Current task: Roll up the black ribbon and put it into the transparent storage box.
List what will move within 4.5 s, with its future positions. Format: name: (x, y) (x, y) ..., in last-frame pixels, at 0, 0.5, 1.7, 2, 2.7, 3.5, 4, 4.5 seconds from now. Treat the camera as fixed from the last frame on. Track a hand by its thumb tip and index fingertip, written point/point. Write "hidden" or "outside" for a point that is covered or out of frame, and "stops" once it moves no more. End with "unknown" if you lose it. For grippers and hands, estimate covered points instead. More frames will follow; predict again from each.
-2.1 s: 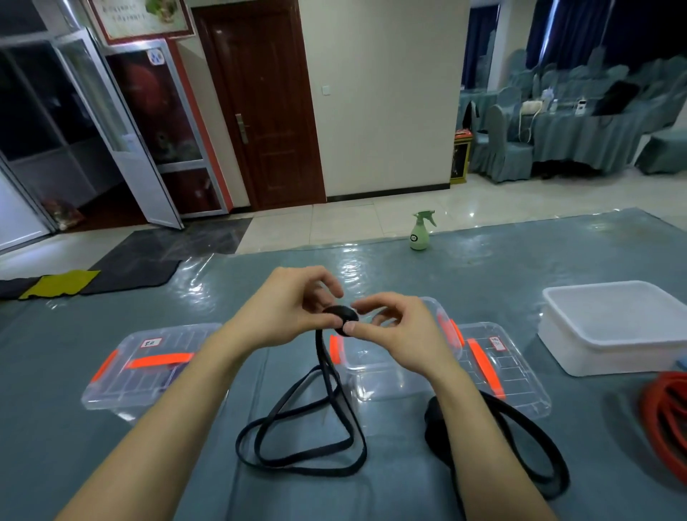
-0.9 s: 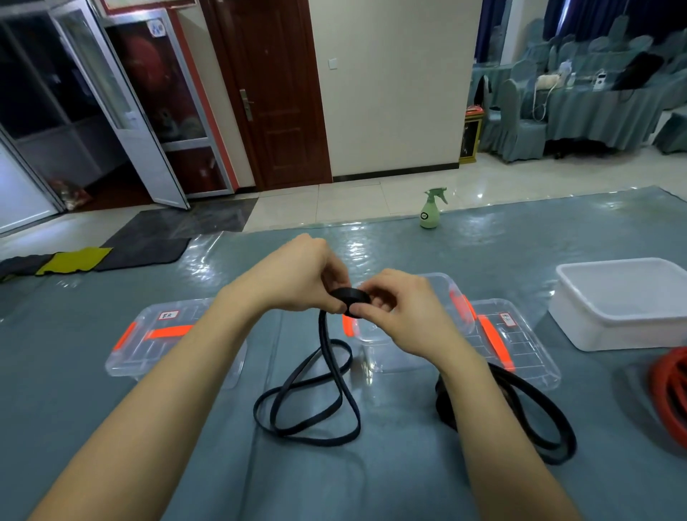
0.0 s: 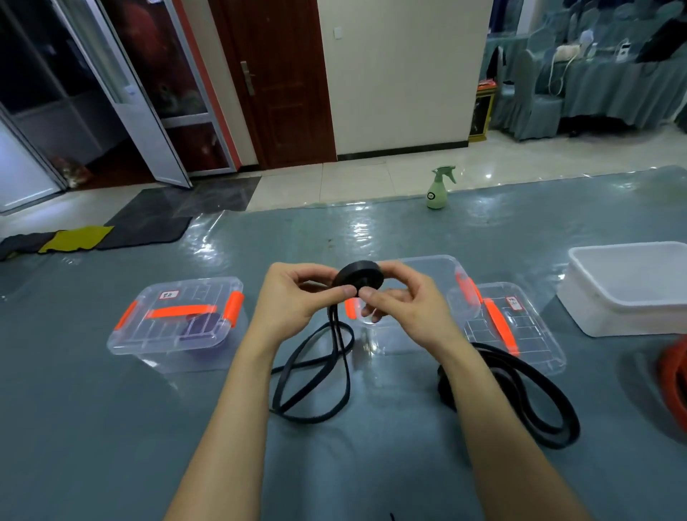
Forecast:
narrow black ribbon: (359, 276) (344, 327) (332, 329) (337, 303) (335, 308) (354, 267) (349, 270) (336, 310)
left hand: (353, 291)/(346, 280) (345, 335)/(340, 325) (325, 329)/(320, 320) (327, 316)/(325, 302) (328, 312)/(330, 301) (342, 278)/(338, 255) (334, 280)/(334, 258) (336, 314)/(337, 301)
right hand: (362, 292)/(364, 273) (349, 329)/(352, 320) (336, 339)/(338, 329) (348, 315)/(352, 303) (338, 322)/(343, 293) (362, 278)/(360, 267) (356, 281)/(354, 271) (336, 310)/(339, 306)

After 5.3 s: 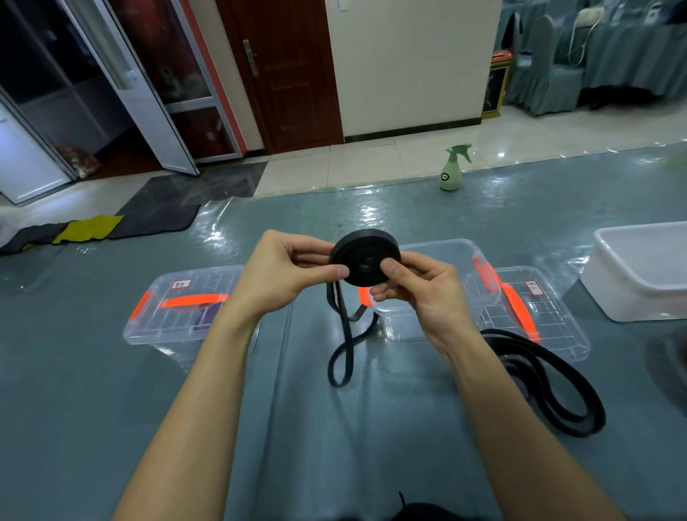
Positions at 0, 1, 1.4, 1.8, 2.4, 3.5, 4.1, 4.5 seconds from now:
narrow black ribbon: (365, 258) (349, 296) (356, 262) (323, 290) (264, 344) (414, 322) (427, 306) (433, 278)
left hand: (349, 275)/(344, 253) (339, 292)/(346, 286) (341, 275)/(341, 249) (321, 288)/(319, 275) (260, 344)/(259, 329) (404, 332)/(400, 315) (421, 304)/(416, 291) (425, 281)/(424, 264)
right hand: (385, 264)/(378, 259) (345, 299)/(351, 295) (366, 260)/(366, 250) (329, 291)/(335, 291) (263, 352)/(271, 352) (412, 335)/(423, 333) (420, 319)/(420, 299) (435, 279)/(433, 276)

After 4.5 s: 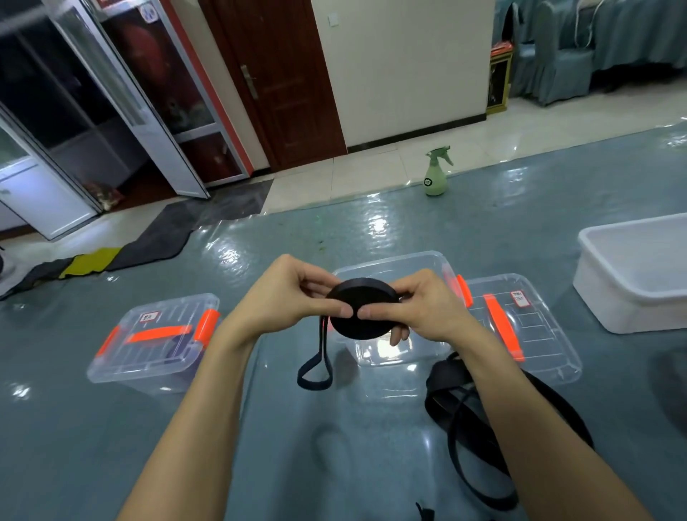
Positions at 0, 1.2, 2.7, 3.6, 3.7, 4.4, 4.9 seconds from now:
narrow black ribbon: (361, 307) (360, 306) (372, 278) (365, 304) (370, 297) (385, 273) (394, 267)
left hand: (350, 312)/(351, 291) (342, 313)/(345, 294) (351, 291)/(351, 274) (370, 274)/(355, 259) (360, 260)/(350, 256) (346, 235)/(353, 227) (359, 245)/(361, 236)
right hand: (359, 309)/(363, 305) (359, 308)/(365, 305) (382, 282)/(375, 287) (359, 305)/(375, 319) (365, 294)/(377, 313) (382, 269)/(382, 293) (394, 260)/(386, 283)

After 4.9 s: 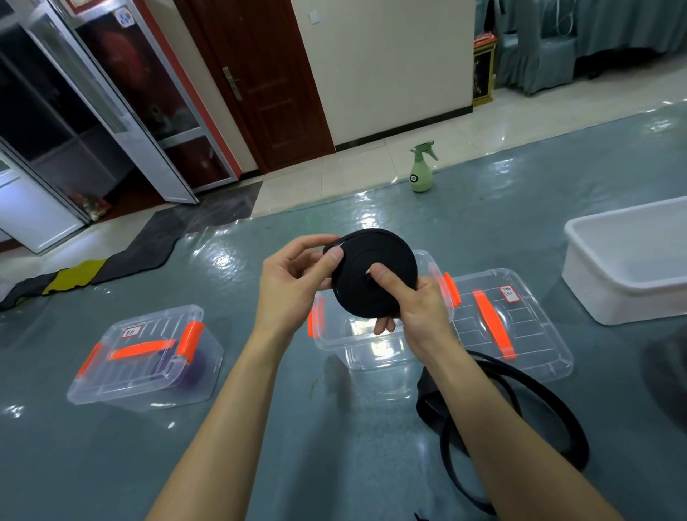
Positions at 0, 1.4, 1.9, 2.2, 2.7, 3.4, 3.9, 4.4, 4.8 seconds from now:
narrow black ribbon: (372, 273) (352, 286) (363, 290) (371, 297) (379, 326) (382, 326) stops
wide black ribbon: (449, 418) (449, 418) (449, 418) (449, 418) (449, 418) (449, 418) (449, 418) (470, 406) (408, 398)
left hand: (336, 251)/(337, 242) (332, 275)/(328, 249) (347, 282)/(342, 268) (356, 305)/(354, 286) (371, 333)/(365, 318) (367, 337)/(361, 326) (379, 296)/(368, 300) (421, 395)/(406, 371) (355, 392)/(356, 386)
right hand: (371, 265)/(367, 288) (356, 302)/(380, 252) (360, 318)/(377, 266) (374, 326)/(389, 284) (384, 344)/(393, 309) (386, 331)/(397, 314) (466, 309)/(464, 300) (514, 442)/(537, 431) (474, 444)/(476, 440)

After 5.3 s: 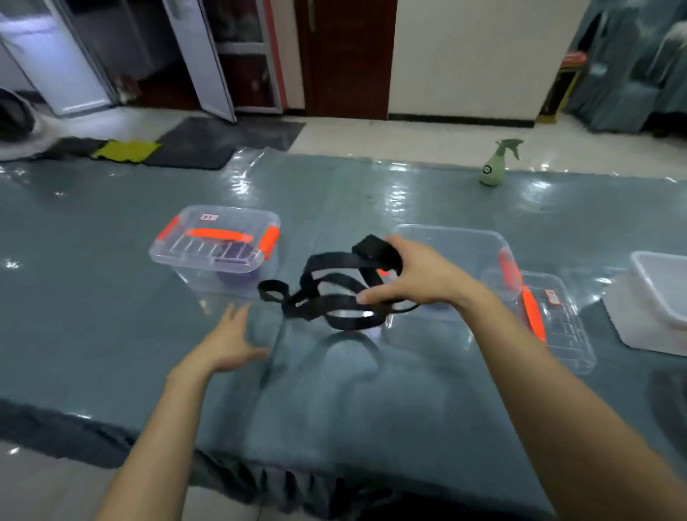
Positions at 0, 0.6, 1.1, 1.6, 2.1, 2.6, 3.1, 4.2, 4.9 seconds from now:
wide black ribbon: (339, 288) (363, 333) (355, 257) (333, 166) (306, 171) (309, 222) (333, 250) (387, 215) (374, 311)
left hand: (265, 355)/(253, 307) (377, 291)/(370, 240) (380, 115)/(379, 112) outside outside (381, 120)/(379, 104) (378, 181)/(381, 171) (382, 226)/(384, 195) (369, 321)/(372, 298)
right hand: (359, 296)/(376, 264) (410, 259)/(395, 260) (425, 71)/(434, 52) outside outside/(417, 5) (434, 116)/(421, 116) (409, 194)/(387, 183) (409, 229)/(396, 206) (375, 330)/(373, 300)

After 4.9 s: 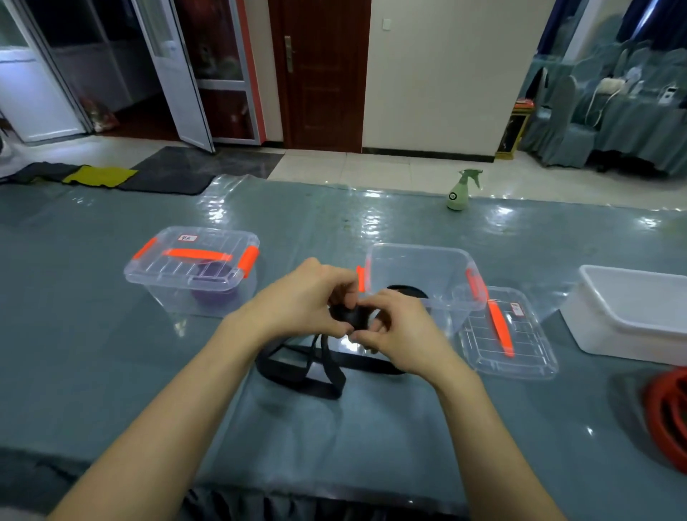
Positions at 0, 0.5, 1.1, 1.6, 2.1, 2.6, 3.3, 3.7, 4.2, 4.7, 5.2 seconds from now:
wide black ribbon: (350, 317) (365, 300) (355, 317) (346, 315) (357, 306) (338, 330) (336, 321) (345, 328) (348, 337) (353, 326) (338, 341)
left hand: (345, 325)/(347, 303) (363, 320)/(347, 297) (350, 336)/(338, 315) (351, 333)/(350, 303) (348, 333)/(348, 296) (335, 346)/(338, 323) (337, 341)/(338, 314) (343, 352)/(344, 317) (342, 355)/(347, 331) (349, 354)/(351, 324) (337, 357)/(332, 337)
right hand: (352, 335)/(349, 307) (368, 315)/(369, 300) (358, 333)/(362, 311) (355, 336)/(360, 303) (368, 319)/(370, 296) (340, 353)/(344, 317) (338, 347)/(342, 307) (346, 339)/(349, 319) (347, 361)/(355, 332) (350, 350)/(355, 323) (340, 360)/(346, 336)

